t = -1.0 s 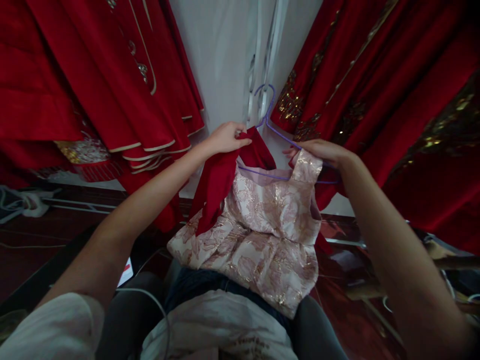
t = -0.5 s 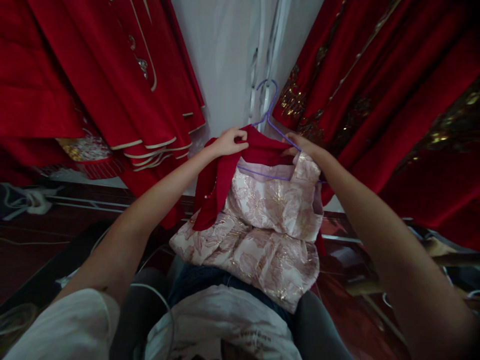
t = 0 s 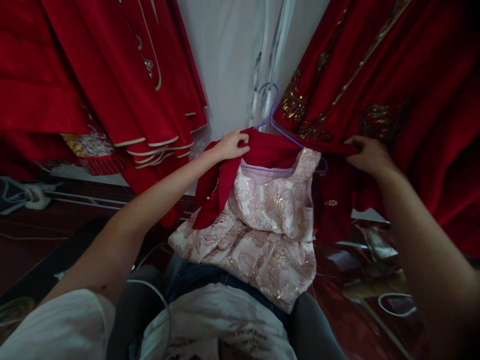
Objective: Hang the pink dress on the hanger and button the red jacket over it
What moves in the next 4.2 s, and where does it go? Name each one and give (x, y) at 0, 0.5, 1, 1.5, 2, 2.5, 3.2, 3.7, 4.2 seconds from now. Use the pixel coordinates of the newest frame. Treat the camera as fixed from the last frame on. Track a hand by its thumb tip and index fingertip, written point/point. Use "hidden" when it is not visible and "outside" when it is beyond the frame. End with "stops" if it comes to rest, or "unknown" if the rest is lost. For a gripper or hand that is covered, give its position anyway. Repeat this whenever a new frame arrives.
red jacket with flower clasps: (264, 152) (265, 162) (264, 173) (262, 182) stops
left hand: (247, 148)/(245, 148) (251, 151)/(249, 151) (252, 173)/(251, 170) (255, 166)/(257, 163) (257, 176)/(255, 171) (257, 176)/(255, 171) (258, 173)/(256, 170) stops
right hand: (347, 157)/(342, 148) (281, 165)/(280, 159) (265, 173)/(271, 168) (266, 175)/(265, 169) (264, 171)/(264, 170) stops

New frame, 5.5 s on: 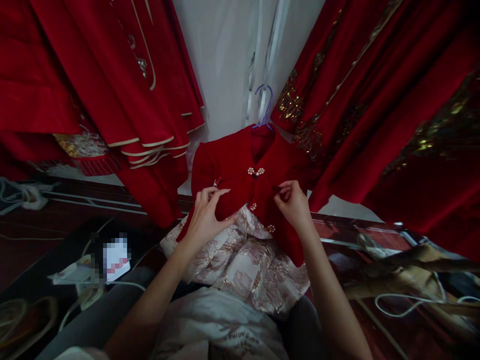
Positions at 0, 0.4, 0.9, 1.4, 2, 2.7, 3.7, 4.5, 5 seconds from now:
left hand: (233, 213)/(232, 192) (222, 204)/(231, 193) (258, 240)/(263, 220) (223, 189)/(217, 179) (226, 184)/(225, 177) (225, 181)/(224, 178) (218, 212)/(217, 201) (228, 216)/(226, 209) (230, 216)/(228, 210)
right hand: (273, 195)/(277, 188) (258, 208)/(261, 200) (263, 198)/(275, 187) (250, 203)/(256, 191) (229, 187)/(233, 178) (229, 180)/(226, 177) (246, 212)/(246, 203) (233, 214)/(232, 207) (235, 210)/(232, 205)

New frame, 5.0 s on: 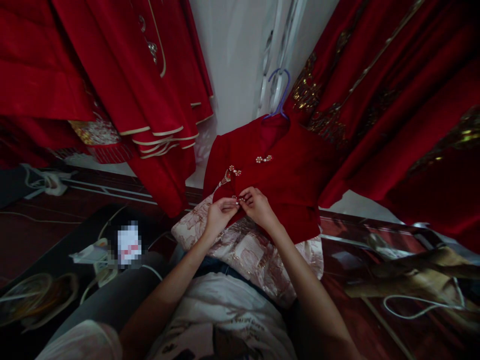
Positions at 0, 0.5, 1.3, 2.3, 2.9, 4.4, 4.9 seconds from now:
pink brocade sleeveless dress: (246, 250) (246, 250) (246, 250) (246, 250) (246, 250) (246, 250) (257, 225)
red jacket with flower clasps: (264, 175) (264, 175) (267, 176) (265, 180) (270, 182) (264, 185) (277, 132)
left hand: (239, 208)/(236, 202) (239, 208)/(237, 202) (232, 197)/(231, 193) (242, 205)/(240, 204) (237, 174)/(239, 173) (261, 164)/(255, 163) unknown
right hand: (243, 202)/(241, 197) (244, 203)/(242, 196) (249, 200)/(246, 196) (288, 189)/(283, 184) (297, 189)/(292, 184) (262, 142)/(271, 139) (318, 137)/(328, 138)

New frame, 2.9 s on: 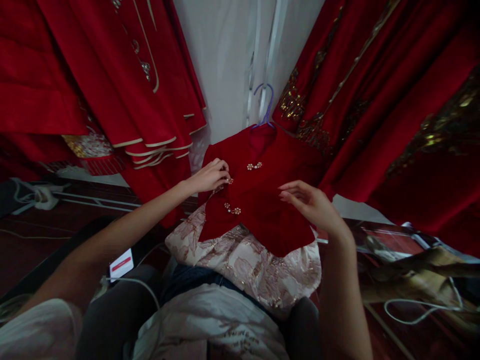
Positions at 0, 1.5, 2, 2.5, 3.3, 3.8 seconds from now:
pink brocade sleeveless dress: (246, 260) (246, 260) (250, 232) (256, 236) stops
red jacket with flower clasps: (259, 188) (250, 192) (260, 142) (266, 155) (207, 185) (207, 185)
left hand: (228, 181)/(231, 181) (251, 171)/(246, 170) unknown
right hand: (284, 194)/(280, 190) (250, 150)/(260, 147) (303, 144)/(313, 144) (321, 145)/(322, 157) (332, 169)/(331, 169) (330, 178)/(328, 180)

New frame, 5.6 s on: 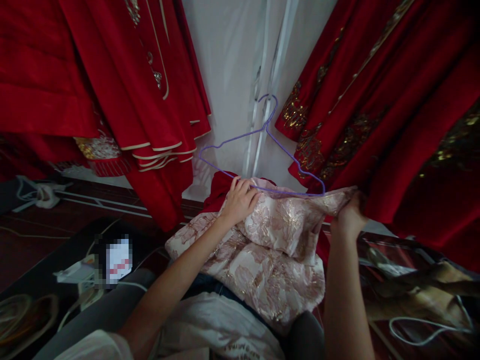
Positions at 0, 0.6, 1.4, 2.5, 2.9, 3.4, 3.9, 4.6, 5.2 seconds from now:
pink brocade sleeveless dress: (259, 250) (260, 249) (258, 244) (249, 240) (253, 235) (254, 232) (257, 237) (262, 242) (258, 237)
red jacket with flower clasps: (220, 188) (220, 188) (220, 188) (220, 188) (213, 193) (211, 196) (213, 193) (223, 181) (221, 183)
left hand: (260, 196)/(258, 194) (266, 195)/(264, 196) (210, 171)/(214, 179) (225, 145)/(222, 154) (218, 198)/(214, 195) (206, 202)/(208, 195) unknown
right hand: (359, 191)/(358, 187) (348, 168)/(346, 170) (312, 156)/(316, 160) (309, 157)/(314, 161) (306, 157)/(309, 162) (304, 157)/(309, 163) (307, 157)/(309, 161) (313, 157)/(313, 159) (270, 146)/(273, 150)

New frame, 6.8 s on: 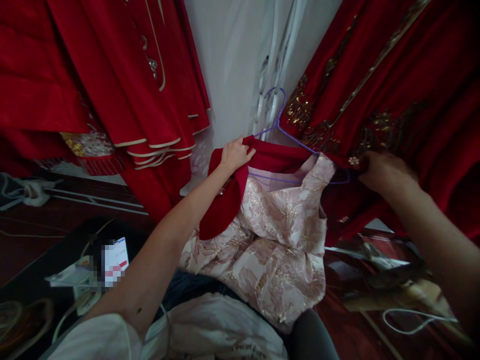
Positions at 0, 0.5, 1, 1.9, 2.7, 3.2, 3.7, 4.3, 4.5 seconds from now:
red jacket with flower clasps: (259, 160) (268, 161) (269, 162) (264, 169) (265, 183) (265, 186) stops
left hand: (254, 150)/(247, 151) (253, 152)/(245, 154) (254, 154)/(246, 155) (248, 184)/(246, 181) (260, 182)/(261, 179) (259, 185)/(263, 181) (265, 184)/(263, 185) (263, 185)/(264, 187) (266, 182)/(268, 183)
right hand: (359, 177)/(357, 165) (336, 182)/(343, 172) (325, 179)/(329, 167) (279, 182)/(277, 168) (273, 180)/(268, 172) (271, 177)/(269, 173) (270, 182)/(269, 175) (269, 183)/(269, 174) (274, 181)/(270, 171)

